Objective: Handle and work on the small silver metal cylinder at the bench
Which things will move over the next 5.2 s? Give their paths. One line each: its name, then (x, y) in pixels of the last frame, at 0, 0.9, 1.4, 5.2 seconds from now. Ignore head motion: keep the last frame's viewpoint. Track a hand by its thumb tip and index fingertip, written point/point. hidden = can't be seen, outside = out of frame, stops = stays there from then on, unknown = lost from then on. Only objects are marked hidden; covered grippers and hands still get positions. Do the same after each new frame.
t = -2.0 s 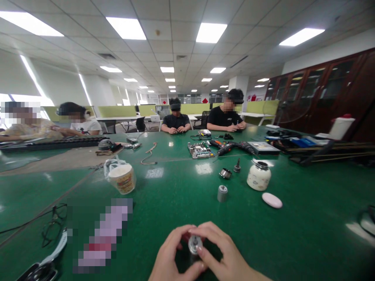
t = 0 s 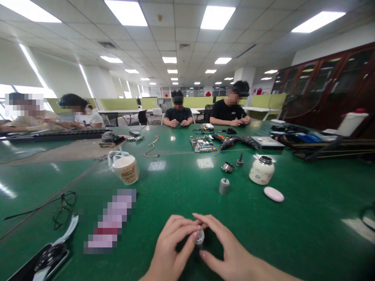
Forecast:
left hand: (196, 237)/(203, 229) (206, 252)/(201, 233) (207, 254)/(203, 232) unknown
right hand: (205, 251)/(196, 221) (212, 215)/(209, 213) (211, 217)/(209, 216) (198, 244)/(193, 234)

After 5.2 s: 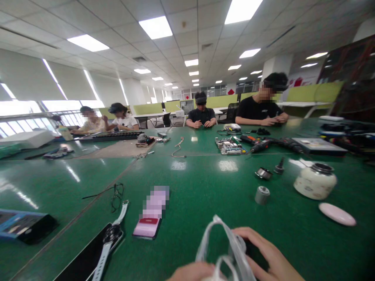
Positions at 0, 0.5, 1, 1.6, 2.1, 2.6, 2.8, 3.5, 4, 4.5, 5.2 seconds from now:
right hand: (240, 254)/(231, 242) (242, 257)/(234, 241) (241, 258)/(235, 242) (240, 258)/(234, 242) (241, 262)/(233, 243) (240, 260)/(232, 241) (241, 260)/(232, 242) (251, 253)/(236, 232) (244, 246)/(237, 233) (251, 231)/(251, 230) (243, 233)/(242, 229)

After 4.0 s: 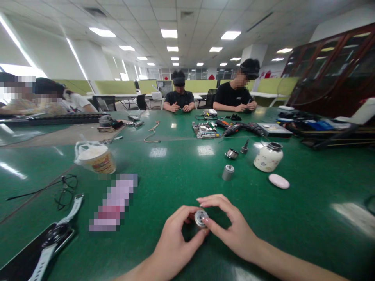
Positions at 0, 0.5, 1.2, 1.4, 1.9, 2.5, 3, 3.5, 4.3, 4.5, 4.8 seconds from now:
left hand: (205, 228)/(206, 216) (202, 229)/(203, 216) (204, 226)/(204, 212) (204, 225)/(204, 211) (195, 220)/(193, 198) (185, 199)/(190, 193) (182, 203)/(183, 199) (201, 214)/(206, 212) (204, 227)/(200, 214) (203, 226)/(200, 212) (206, 228)/(200, 216)
right hand: (207, 220)/(202, 209) (215, 205)/(215, 204) (207, 209)/(207, 205) (203, 212)/(203, 213) (204, 228)/(200, 199) (204, 231)/(198, 210) (204, 231)/(198, 210) (204, 231)/(198, 212) (212, 214)/(209, 209) (203, 215)/(201, 211) (214, 196)/(216, 197)

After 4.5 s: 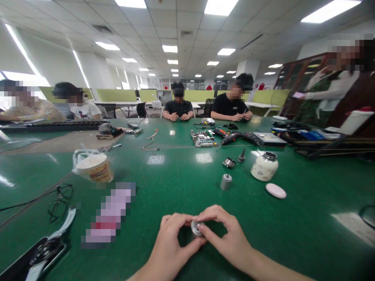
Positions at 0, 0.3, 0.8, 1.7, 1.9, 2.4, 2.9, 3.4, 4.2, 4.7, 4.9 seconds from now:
left hand: (201, 239)/(198, 224) (203, 241)/(197, 228) (204, 241)/(198, 227) (199, 247)/(200, 211) (200, 246)/(205, 219) (199, 224)/(202, 222) (188, 213)/(190, 210) (180, 207)/(183, 204) (197, 240)/(197, 221) (204, 247)/(202, 224) (205, 248)/(201, 220)
right hand: (201, 227)/(198, 223) (212, 206)/(213, 207) (213, 209)/(216, 213) (206, 237)/(200, 213) (205, 238)/(198, 218) (202, 244)/(194, 224) (202, 249)/(194, 229) (201, 249)/(194, 228) (211, 247)/(200, 215) (209, 244)/(194, 220) (211, 222)/(206, 198)

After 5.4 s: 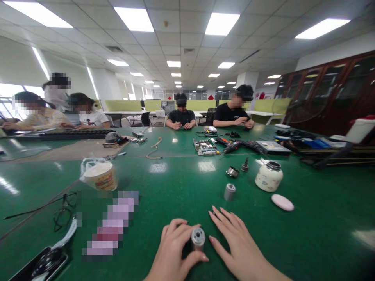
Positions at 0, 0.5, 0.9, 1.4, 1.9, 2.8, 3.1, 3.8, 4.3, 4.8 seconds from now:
left hand: (208, 261)/(203, 231) (206, 255)/(204, 236) (206, 257)/(204, 232) (201, 252)/(204, 234) (198, 250)/(209, 233) (180, 218)/(181, 209) (180, 219)/(182, 210) (199, 238)/(199, 227) (204, 251)/(207, 231) (204, 250)/(205, 231)
right hand: (213, 238)/(208, 213) (205, 274)/(194, 238) (209, 268)/(194, 240) (214, 250)/(206, 224) (213, 251)/(206, 222) (203, 266)/(198, 233) (204, 267)/(198, 233) (203, 259)/(198, 236) (217, 267)/(199, 230) (214, 260)/(196, 241)

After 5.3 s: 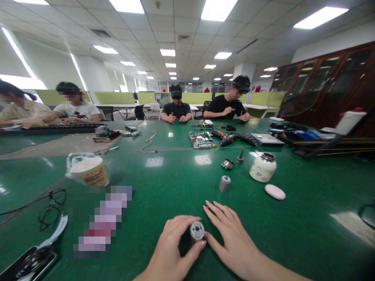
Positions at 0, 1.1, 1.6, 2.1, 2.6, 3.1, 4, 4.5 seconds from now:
left hand: (201, 242)/(202, 222) (200, 241)/(201, 223) (200, 242)/(202, 225) (200, 241)/(202, 226) (199, 242)/(201, 221) (199, 229)/(202, 227) (185, 213)/(187, 208) (197, 228)/(202, 221)
right hand: (208, 232)/(203, 207) (209, 254)/(194, 232) (206, 257)/(192, 233) (207, 252)/(193, 232) (209, 251)/(194, 232) (207, 253)/(195, 222) (207, 254)/(193, 228) (208, 251)/(196, 222)

